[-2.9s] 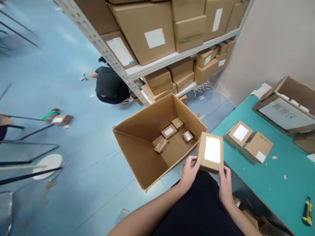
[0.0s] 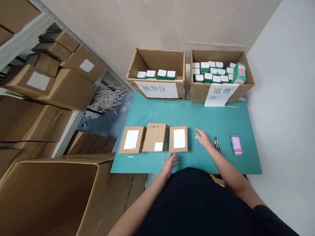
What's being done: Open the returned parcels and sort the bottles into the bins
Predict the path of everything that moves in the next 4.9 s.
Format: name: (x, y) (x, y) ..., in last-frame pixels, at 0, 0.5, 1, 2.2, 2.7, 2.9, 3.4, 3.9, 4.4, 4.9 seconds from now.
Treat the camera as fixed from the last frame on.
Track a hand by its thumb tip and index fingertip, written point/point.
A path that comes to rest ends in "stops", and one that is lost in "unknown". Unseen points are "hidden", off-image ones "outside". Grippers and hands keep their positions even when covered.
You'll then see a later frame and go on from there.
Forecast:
small taped cardboard parcel with white label: (179, 139) (181, 137) (190, 137) (193, 142) (193, 147) (192, 143) (192, 143) (191, 152) (197, 154) (194, 151)
left hand: (174, 154)/(173, 152) (178, 148)/(174, 143) (179, 131)/(180, 132) (180, 136)/(182, 137) (179, 139)/(182, 140) (177, 138)/(180, 138) (183, 147)/(181, 139) (181, 154)/(180, 147) (177, 151)/(177, 146) (186, 155)/(186, 147)
right hand: (197, 134)/(194, 129) (193, 134)/(192, 132) (200, 130)/(199, 129) (205, 137)/(204, 135) (206, 141)/(203, 140) (208, 141)/(205, 140) (206, 142)/(205, 139) (203, 150)/(203, 146) (212, 152)/(210, 148) unknown

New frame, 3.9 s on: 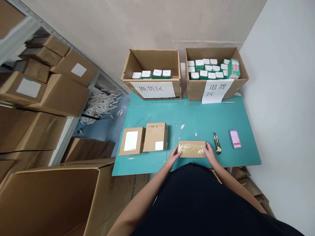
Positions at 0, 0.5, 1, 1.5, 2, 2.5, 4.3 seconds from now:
left hand: (181, 151)/(180, 145) (178, 148)/(177, 144) (186, 151)/(187, 144) (180, 145)/(180, 140) (182, 147)/(180, 143) (175, 145)/(175, 142) (186, 148)/(184, 144)
right hand: (203, 146)/(203, 142) (212, 146)/(210, 143) unknown

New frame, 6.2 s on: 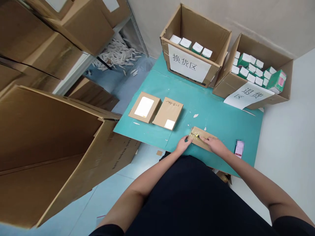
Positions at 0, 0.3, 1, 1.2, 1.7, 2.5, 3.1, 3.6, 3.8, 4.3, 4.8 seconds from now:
yellow and black utility knife: (201, 137) (202, 138) (208, 141) (212, 143) (224, 150) (225, 156) (221, 155) (222, 155) (222, 155) (221, 157) (220, 158)
left hand: (192, 139)/(190, 136) (192, 139)/(190, 136) (191, 139)/(190, 136) (191, 138)/(190, 136) (191, 138)/(191, 137) (195, 141)/(202, 132) (197, 140)/(203, 133) (192, 147)/(203, 135) stops
right hand: (210, 143)/(200, 137) (211, 145)/(201, 138) (216, 145)/(205, 140) (220, 147)/(208, 141) (235, 156)/(221, 148) (224, 161)/(224, 152) (217, 159)/(218, 152) (220, 159)/(220, 151) (219, 158)/(219, 150) (217, 161)/(218, 152) (217, 162)/(217, 153)

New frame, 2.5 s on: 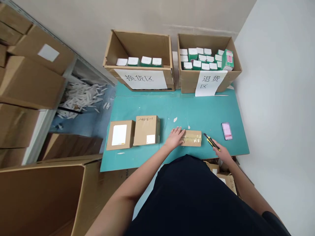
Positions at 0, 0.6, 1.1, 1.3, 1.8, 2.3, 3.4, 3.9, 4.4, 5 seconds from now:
yellow and black utility knife: (212, 142) (208, 144) (209, 143) (208, 143) (208, 146) (208, 147) (209, 144) (208, 147) (215, 145) (199, 125)
left hand: (182, 142)/(185, 131) (185, 140)/(187, 131) (183, 148)/(187, 133) (183, 148)/(187, 133) (183, 147)/(187, 132) (184, 147)/(187, 132) (184, 147)/(187, 131) (185, 147)/(186, 132) (185, 147)/(186, 131) (175, 137)/(177, 134)
right hand: (214, 147)/(212, 139) (208, 149)/(208, 141) (209, 147)/(208, 139) (209, 147)/(208, 139) (208, 150)/(208, 142) (209, 151)/(207, 143) (210, 149)/(209, 141) (210, 152)/(208, 144) (215, 149)/(215, 143) (198, 130)/(199, 129)

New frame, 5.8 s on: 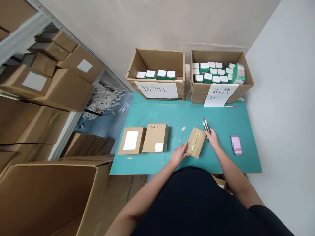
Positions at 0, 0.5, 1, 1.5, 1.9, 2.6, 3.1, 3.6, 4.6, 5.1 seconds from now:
yellow and black utility knife: (207, 127) (214, 147) (216, 150) (216, 150) (215, 154) (217, 153) (215, 154) (221, 154) (221, 147) (221, 147)
left hand: (188, 154)/(187, 142) (187, 149)/(189, 137) (187, 152)/(191, 136) (188, 151)/(191, 135) (188, 151)/(191, 135) (188, 152)/(191, 135) (189, 151)/(191, 135) (190, 152)/(190, 135) (182, 130)/(184, 136) (183, 131)/(183, 130)
right hand: (205, 131)/(206, 131) (212, 151)/(212, 148) (215, 156)/(215, 147) (216, 156)/(214, 147) (213, 159)/(213, 150) (215, 157)/(216, 149) (212, 160)/(213, 152) (220, 159)/(221, 153) (208, 133)/(203, 134) (204, 133)/(204, 131)

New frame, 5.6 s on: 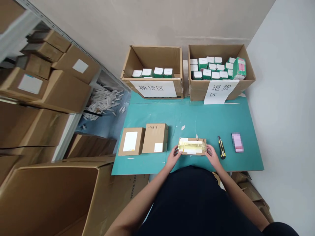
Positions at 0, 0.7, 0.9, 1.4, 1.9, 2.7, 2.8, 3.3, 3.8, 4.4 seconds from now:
yellow and black utility knife: (221, 147) (218, 145) (212, 143) (193, 149) (191, 150) (203, 150) (208, 151) (216, 153) (216, 156) (213, 155)
left hand: (182, 151)/(180, 145) (184, 152)/(181, 145) (185, 153)/(182, 145) (186, 152)/(183, 147) (185, 152)/(183, 147) (185, 151)/(183, 148) (185, 151)/(183, 148) (184, 152)/(183, 148) (189, 154)/(188, 142) (190, 150)/(191, 139)
right hand: (206, 151)/(206, 146) (216, 147)/(219, 146) (213, 149)/(214, 140) (199, 151)/(191, 147) (201, 151)/(190, 148) (213, 151)/(203, 149) (218, 152)/(206, 149) (230, 155)/(215, 151) (219, 161)/(215, 151) (214, 162)/(212, 151)

